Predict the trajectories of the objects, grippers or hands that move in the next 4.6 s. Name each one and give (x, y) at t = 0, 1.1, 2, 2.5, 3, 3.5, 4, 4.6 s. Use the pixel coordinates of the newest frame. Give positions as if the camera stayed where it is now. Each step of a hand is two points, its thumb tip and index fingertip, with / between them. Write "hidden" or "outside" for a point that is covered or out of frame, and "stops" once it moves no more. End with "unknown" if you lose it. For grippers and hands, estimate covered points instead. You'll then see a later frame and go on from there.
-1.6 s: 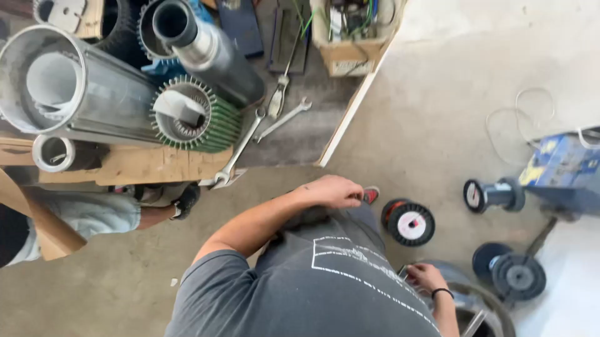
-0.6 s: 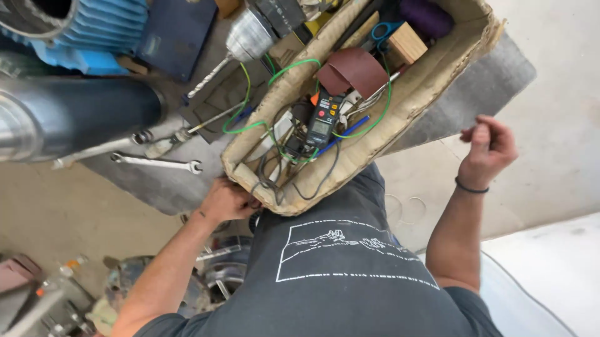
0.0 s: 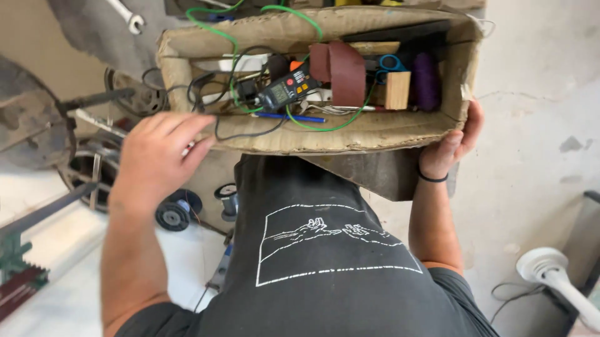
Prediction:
black and orange clamp meter: (288, 88) (302, 77) (203, 120) hidden hidden hidden hidden hidden
curled reddish-brown sandpaper: (340, 71) (376, 66) hidden hidden hidden hidden hidden hidden
left hand: (212, 137)/(211, 122) (327, 129)/(332, 89) (199, 142)/(214, 140) (86, 116)/(88, 106) (37, 51)/(52, 56) outside outside outside
right hand: (458, 137)/(470, 102) (467, 130)/(474, 96) (188, 162)/(196, 149) outside/(4, 15) outside outside outside unknown

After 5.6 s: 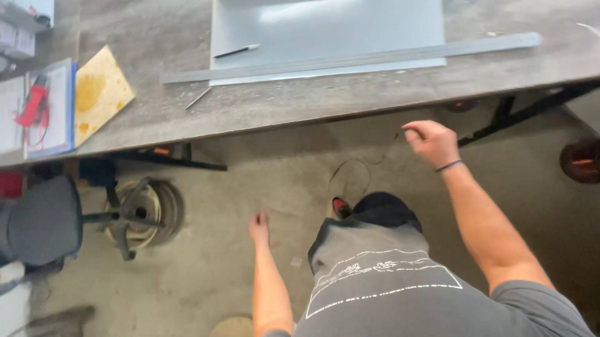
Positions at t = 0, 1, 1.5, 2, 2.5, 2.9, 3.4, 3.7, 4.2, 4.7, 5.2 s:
left hand: (262, 212)/(265, 215) (230, 103)/(233, 118) (239, 272)/(237, 278) (251, 277)/(263, 270) (306, 281)/(306, 275) outside outside outside outside outside outside
right hand: (410, 132)/(405, 127) (288, 84)/(289, 80) (190, 129)/(195, 118) (128, 245)/(128, 241) outside outside outside outside outside outside outside

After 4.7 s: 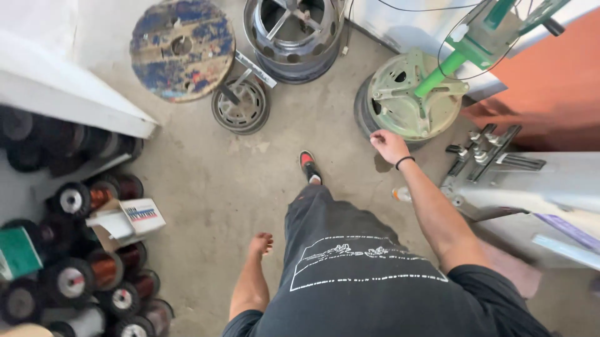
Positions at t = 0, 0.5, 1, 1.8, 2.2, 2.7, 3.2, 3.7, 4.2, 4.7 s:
left hand: (273, 231)/(273, 233) (277, 47)/(280, 46) (282, 43)/(283, 50) outside outside outside outside outside outside (248, 4)/outside
right hand: (372, 138)/(371, 136) (373, 32)/(371, 34) outside outside outside outside outside outside outside outside

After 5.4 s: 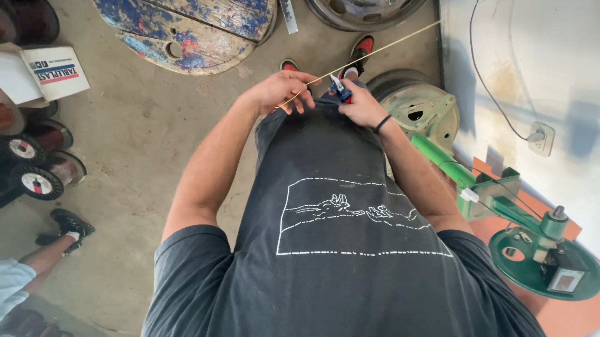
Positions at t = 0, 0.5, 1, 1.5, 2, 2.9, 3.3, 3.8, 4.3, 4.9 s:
red and blue cutting pliers: (341, 91) (343, 90) (343, 88) (355, 80) (374, 88) (409, 181) (411, 179) (418, 172) (419, 166) (420, 164)
thin yellow wire: (330, 74) (334, 76) (334, 75) (337, 65) (365, 65) (404, 136) (392, 137) (407, 130) (406, 127) (406, 124)
left hand: (305, 89)/(320, 80) (312, 88)/(330, 78) (312, 89)/(329, 75) (299, 72)/(318, 61) (328, 61)/(330, 67) (438, 111)/(446, 101) (411, 106)/(415, 91) (433, 97)/(437, 85) (432, 92)/(438, 80) (433, 91)/(442, 78)
right hand: (337, 108)/(332, 85) (335, 107)/(334, 84) (332, 106)/(326, 90) (345, 99)/(342, 90) (360, 105)/(360, 96) (387, 181)/(393, 174) (391, 174)/(395, 176) (394, 170)/(392, 165) (394, 166)/(393, 160) (394, 163)/(393, 157)

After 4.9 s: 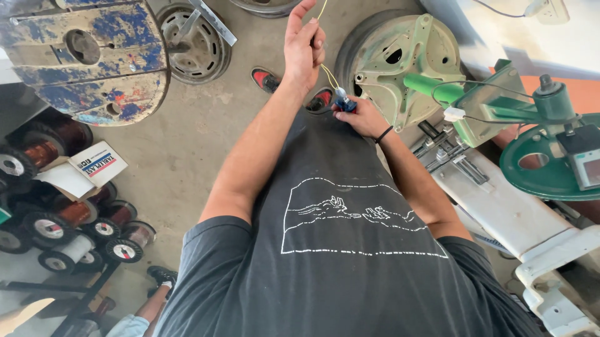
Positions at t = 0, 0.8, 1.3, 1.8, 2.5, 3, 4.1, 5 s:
red and blue cutting pliers: (345, 103) (351, 102) (321, 60) (313, 58) (332, 68) (347, 103) (344, 105) (346, 47)
thin yellow wire: (325, 69) (296, 33) (314, 41) (309, 43) (330, 47) (350, 48) (331, 54) (320, 33)
left hand: (314, 22)/(314, 3) (294, 14)/outside (311, 53)/(313, 17) (301, 55)/(306, 26) (323, 43)/(338, 53) (357, 11)/(351, 33) (331, 23)/(326, 44) (322, 28)/(317, 48)
right hand: (337, 115)/(334, 110) (343, 111)/(345, 108) (329, 78)/(320, 71) (322, 77)/(316, 71) (330, 85)/(331, 83) (337, 115)/(341, 114) (342, 120)/(334, 116) (342, 67)/(337, 54)

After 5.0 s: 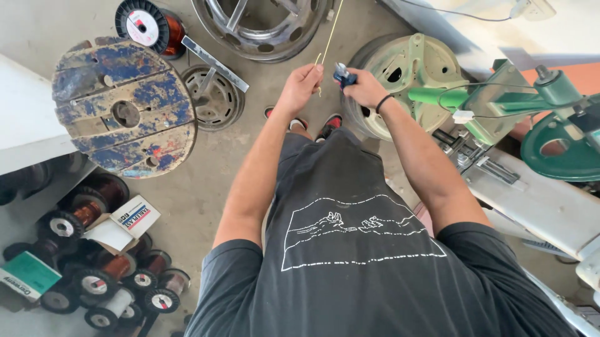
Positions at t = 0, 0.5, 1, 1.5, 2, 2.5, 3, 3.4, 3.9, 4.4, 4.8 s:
red and blue cutting pliers: (345, 77) (332, 61) (330, 60) (325, 60) (377, 63) outside outside outside hidden hidden hidden
thin yellow wire: (321, 69) (316, 67) (315, 66) (310, 63) (280, 87) (236, 77) (270, 81) (266, 88) (230, 221) (185, 263) (75, 265)
left hand: (321, 65)/(320, 83) (320, 64)/(320, 82) (316, 61)/(316, 79) (312, 59)/(309, 76) (280, 81)/(276, 94) (241, 81)/(244, 94) (272, 80)/(285, 93) (268, 86)/(281, 96) (229, 225)/(240, 228) (183, 257)/(191, 257) (76, 263)/(84, 257)
right hand: (345, 94)/(338, 84) (334, 79)/(329, 67) (331, 81)/(327, 70) (327, 74)/(326, 68) (376, 75)/(381, 67) outside outside (271, 70)/(252, 67) (233, 218)/(230, 217) (177, 268)/(179, 266) (68, 266)/(71, 263)

